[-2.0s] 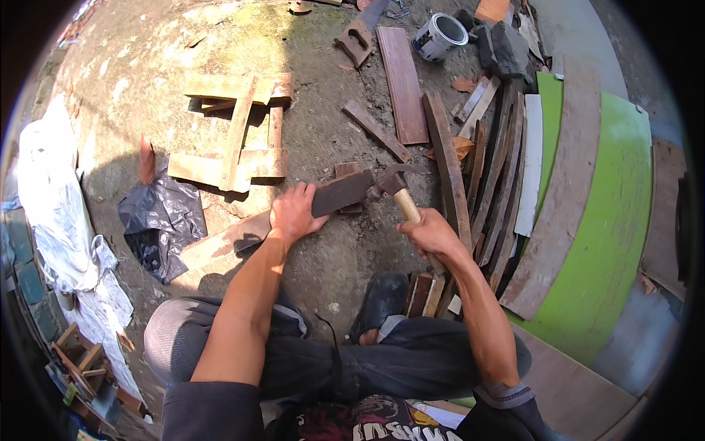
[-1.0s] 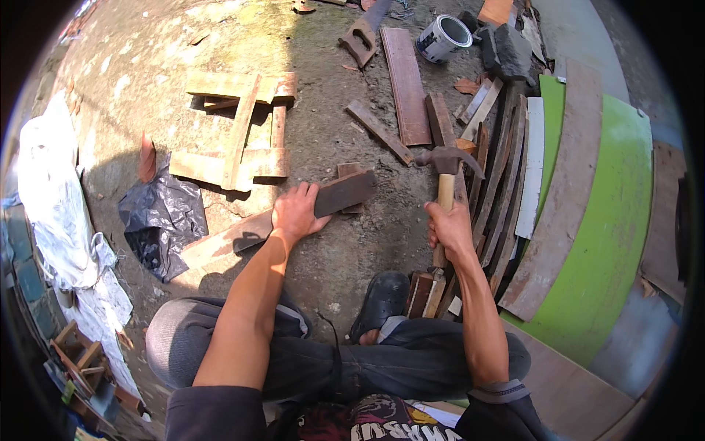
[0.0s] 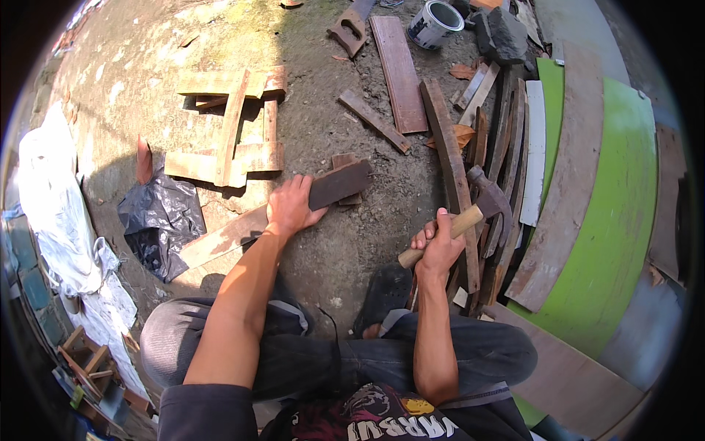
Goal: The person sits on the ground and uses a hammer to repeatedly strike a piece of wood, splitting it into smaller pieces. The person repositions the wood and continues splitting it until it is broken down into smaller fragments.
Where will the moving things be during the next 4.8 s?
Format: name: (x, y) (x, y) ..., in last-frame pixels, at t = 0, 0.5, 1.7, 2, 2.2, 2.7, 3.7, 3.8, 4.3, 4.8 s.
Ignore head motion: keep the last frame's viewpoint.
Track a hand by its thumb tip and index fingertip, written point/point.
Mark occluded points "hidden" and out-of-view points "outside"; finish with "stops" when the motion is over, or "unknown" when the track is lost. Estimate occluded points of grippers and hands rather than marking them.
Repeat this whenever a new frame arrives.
claw hammer with wooden handle: (463, 222) (449, 208) (463, 192) (471, 194) (403, 208) (438, 217) (454, 231) (456, 228) (479, 201) (451, 193)
long dark wooden plank: (275, 214) (277, 211) (278, 210) (275, 211) (274, 211) (292, 197) (309, 185) (308, 190) (312, 198) (310, 202)
left hand: (323, 205)/(312, 181) (323, 205)/(311, 179) (323, 206)/(310, 181) (321, 205)/(309, 181) (325, 205)/(311, 182) (325, 190)/(313, 173) (364, 181)/(337, 151) (359, 183)/(336, 153) (357, 191)/(337, 165) (355, 199)/(338, 170)
right hand: (444, 209)/(439, 220) (426, 202)/(427, 210) (438, 191)/(441, 198) (450, 194)/(453, 203) (389, 221)/(394, 224) (417, 219)/(418, 224) (434, 230)/(434, 238) (435, 229)/(437, 238) (460, 192)/(458, 206) (446, 192)/(450, 203)

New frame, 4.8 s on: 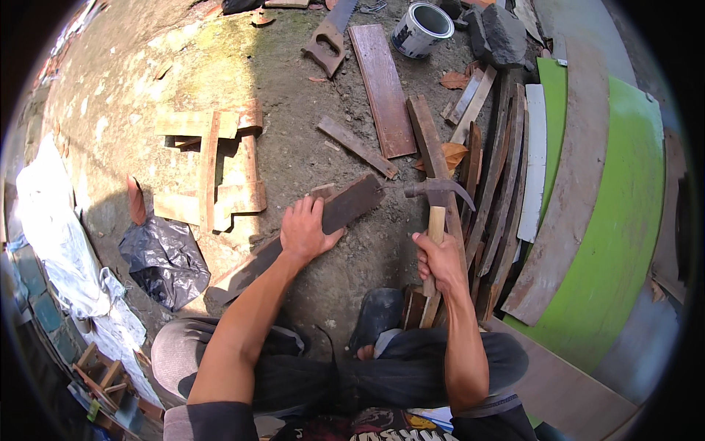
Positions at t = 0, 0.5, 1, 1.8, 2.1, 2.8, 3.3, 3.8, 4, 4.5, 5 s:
claw hammer with wooden handle: (436, 226) (408, 233) (442, 210) (438, 214) (493, 179) (449, 217) (448, 224) (465, 216) (428, 224) (431, 219) (446, 212)
right hand: (430, 225)/(435, 236) (395, 246)/(402, 251) (422, 225)/(432, 232) (419, 231)/(429, 237) (467, 180)/(471, 193) (427, 223)/(434, 230) (425, 223)/(430, 233) (442, 216)/(446, 228) (408, 235)/(416, 242) (411, 231)/(419, 236) (426, 222)/(433, 228)

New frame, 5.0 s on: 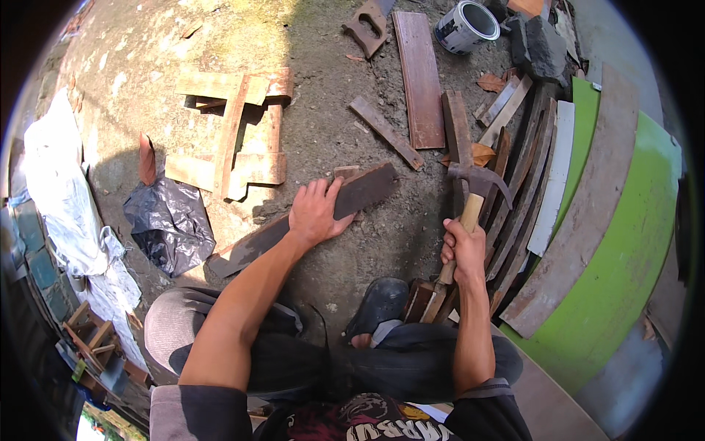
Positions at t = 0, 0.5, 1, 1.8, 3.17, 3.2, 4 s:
claw hammer with wooden handle: (469, 214) (503, 213) (509, 215) (490, 221) (510, 223) (512, 227) (507, 224)
right hand: (448, 220)/(453, 228) (480, 210)/(483, 222) (487, 207)/(488, 221) (464, 214)/(467, 225) (482, 212)/(481, 230) (490, 212)/(487, 229) (481, 212)/(481, 230)

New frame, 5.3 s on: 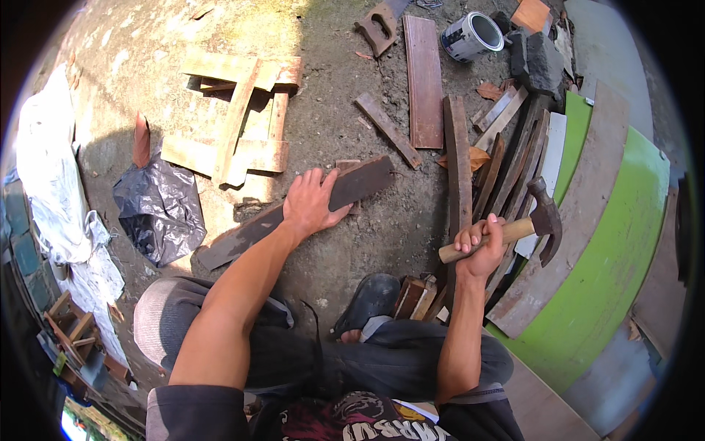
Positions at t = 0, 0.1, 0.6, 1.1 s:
claw hammer with wooden handle: (513, 230) (484, 241) (420, 226) (444, 222)
right hand: (490, 216)/(484, 232) (466, 218)/(460, 234) (397, 224)/(399, 234) (422, 219)/(422, 231)

